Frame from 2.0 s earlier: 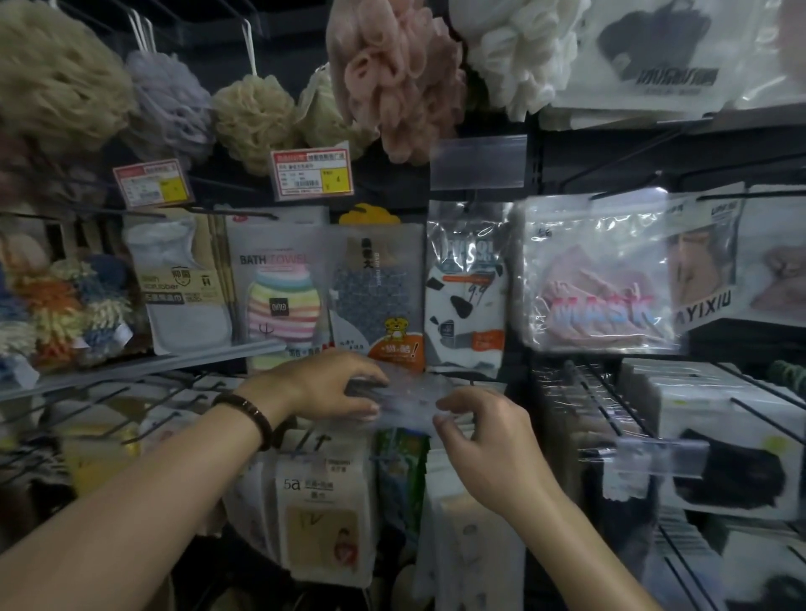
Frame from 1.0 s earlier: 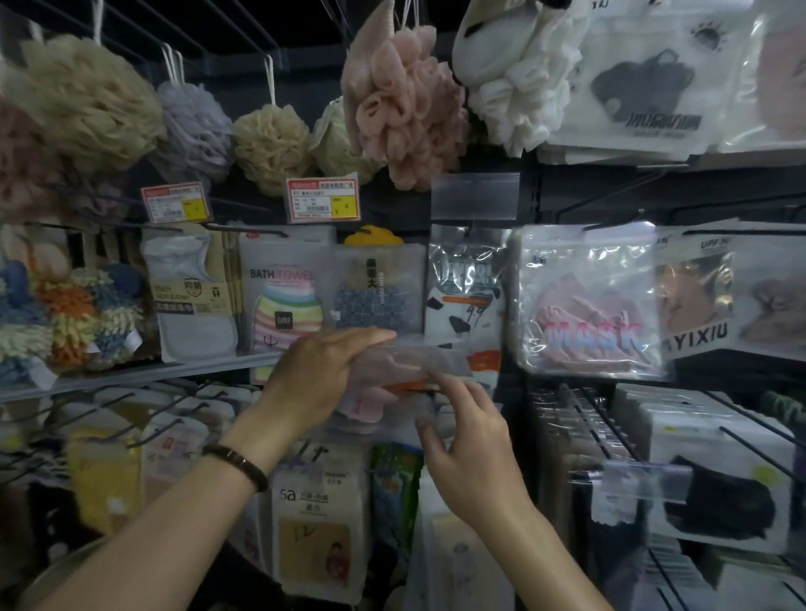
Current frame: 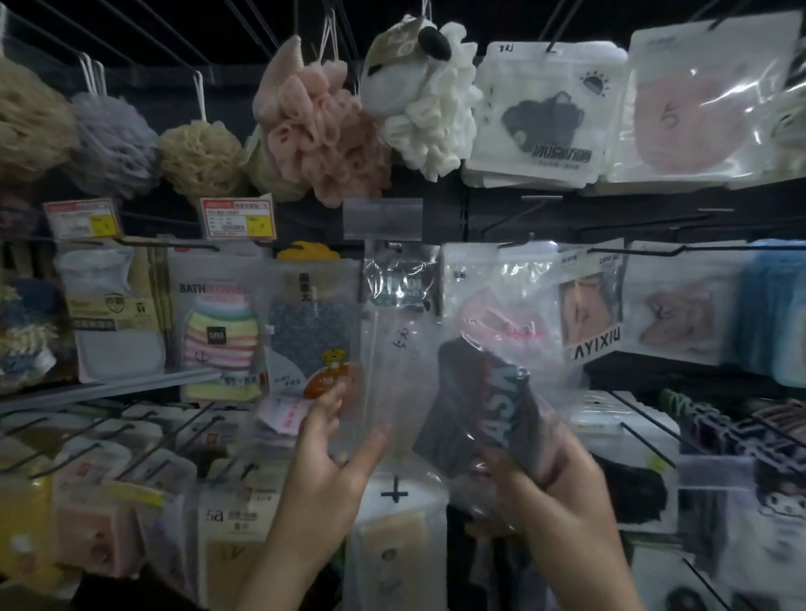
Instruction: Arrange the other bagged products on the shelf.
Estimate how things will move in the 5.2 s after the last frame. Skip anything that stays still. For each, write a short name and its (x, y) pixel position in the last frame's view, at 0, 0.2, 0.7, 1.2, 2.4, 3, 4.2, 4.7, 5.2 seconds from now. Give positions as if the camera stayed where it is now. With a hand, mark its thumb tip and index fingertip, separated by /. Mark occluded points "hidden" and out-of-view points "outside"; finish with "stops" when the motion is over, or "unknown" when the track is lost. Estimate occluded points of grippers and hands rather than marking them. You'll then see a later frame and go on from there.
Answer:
clear MASK bag with dark gray mask: (469, 406) (493, 425) (515, 434) (516, 435) (537, 368) (537, 342) (506, 311) stops
left hand: (392, 410)/(357, 376) (413, 428)/(401, 404) (416, 432)/(427, 420) (406, 422)/(423, 425) (525, 255)/(523, 261) (525, 231)/(528, 231) (344, 405)/(350, 390) (289, 455)/(307, 421) (288, 440)/(310, 422)
right hand: (484, 459)/(493, 412) (534, 477)/(528, 451) (567, 476)/(592, 402) (577, 486)/(619, 401) (569, 277)/(566, 241) (566, 249)/(554, 234) (415, 384)/(408, 385) (342, 437)/(341, 429) (337, 445)/(348, 425)

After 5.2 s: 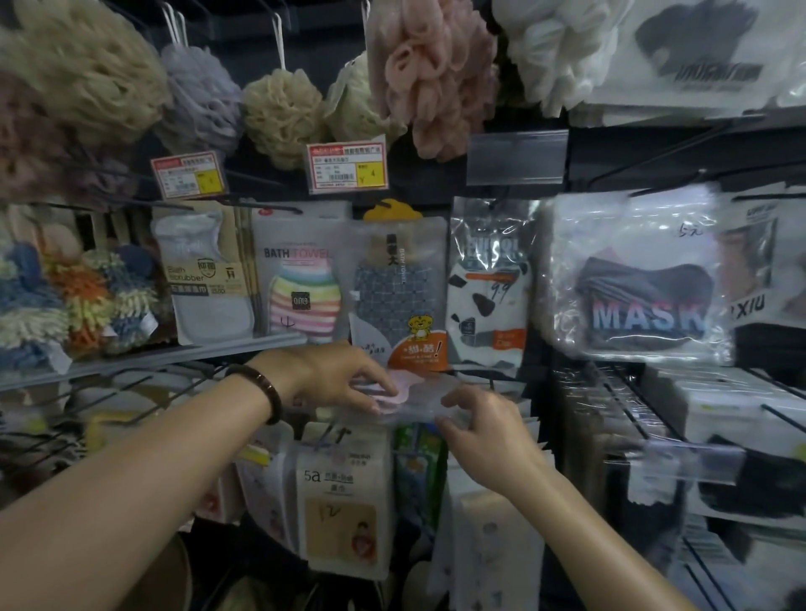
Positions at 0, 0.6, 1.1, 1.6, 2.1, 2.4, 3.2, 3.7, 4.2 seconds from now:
clear MASK bag with pink and gray masks: (405, 397) (410, 368) (468, 339) (637, 384) (735, 414) (750, 410) (786, 384) (776, 327) (713, 286)
left hand: (385, 407)/(404, 389) (360, 343)/(391, 326) (419, 347)/(442, 338) (480, 381)/(493, 366) (570, 406)/(584, 390) (574, 409)/(591, 379) (601, 313)/(636, 330) (713, 184)/(723, 172) (681, 166)/(692, 156)
right hand: (438, 414)/(444, 394) (460, 406)/(478, 362) (479, 410)/(473, 345) (642, 430)/(645, 425) (749, 459)/(777, 392) (768, 461)/outside outside (769, 191)/(771, 154) (755, 172)/(751, 149)

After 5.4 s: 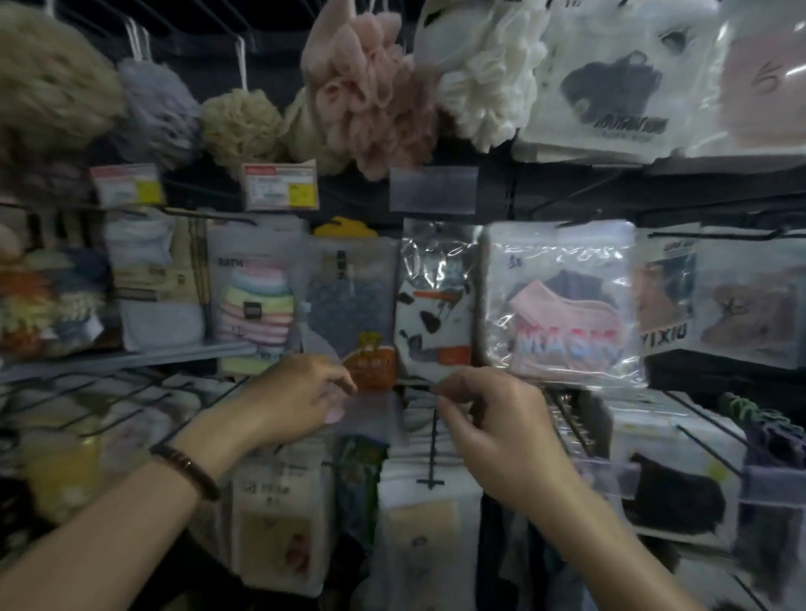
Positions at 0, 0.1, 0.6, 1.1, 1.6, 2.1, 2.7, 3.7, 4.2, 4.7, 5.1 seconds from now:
clear MASK bag with pink and gray masks: (353, 411) (353, 411) (322, 417) (317, 416) (324, 344) (360, 356) (499, 385) (615, 388) (629, 310) (614, 315) (587, 314)
left hand: (338, 397)/(357, 398) (329, 411)/(337, 404) (317, 427)/(327, 407) (309, 407)/(333, 405) (276, 335)/(295, 330) (336, 343)/(375, 367) (408, 390)/(410, 361) (496, 292)/(517, 285) (581, 211)/(595, 193) (567, 211)/(589, 194) (564, 243)/(559, 207)
right hand: (442, 396)/(437, 399) (418, 412)/(410, 411) (389, 422)/(381, 423) (388, 420)/(379, 422) (356, 423)/(368, 367) (416, 408)/(407, 358) (537, 424)/(555, 394) (668, 333)/(747, 266) (656, 240)/(670, 190) (646, 240)/(656, 190) (596, 265)/(616, 212)

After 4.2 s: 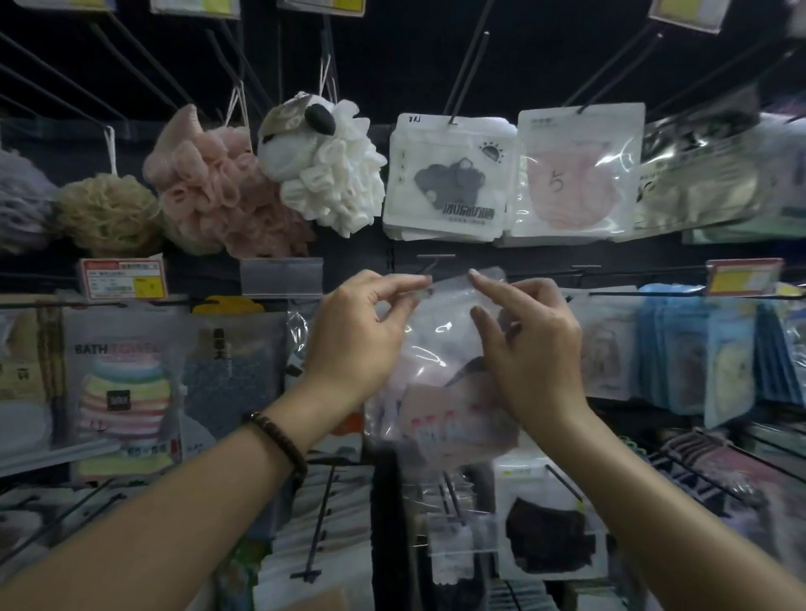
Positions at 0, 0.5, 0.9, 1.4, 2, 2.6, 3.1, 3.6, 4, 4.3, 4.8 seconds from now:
clear MASK bag with pink and gray masks: (451, 378) (447, 380) (435, 378) (420, 369) (421, 374) (421, 374) (421, 374) (421, 374) hidden hidden hidden
clear MASK bag with pink mask: hidden hidden hidden hidden (223, 512) (213, 423) (288, 417) (375, 424) (425, 371) (435, 368) (432, 375)
left hand: (417, 291)/(426, 275) (413, 288)/(427, 274) (419, 314)/(414, 282) (399, 361)/(395, 318) (184, 545)/(234, 494) (178, 452)/(204, 444) (296, 494)/(317, 444) (326, 383)/(322, 369) (392, 352)/(397, 290) (403, 351)/(406, 277) (398, 358)/(404, 280)
right hand: (480, 311)/(480, 272) (476, 310)/(477, 270) (445, 332)/(457, 285) (425, 365)/(430, 316) (316, 505)/(287, 503) (280, 507)/(265, 503) (258, 443)/(296, 394) (399, 410)/(421, 350) (487, 350)/(461, 304) (491, 340)/(465, 288) (491, 343)/(469, 287)

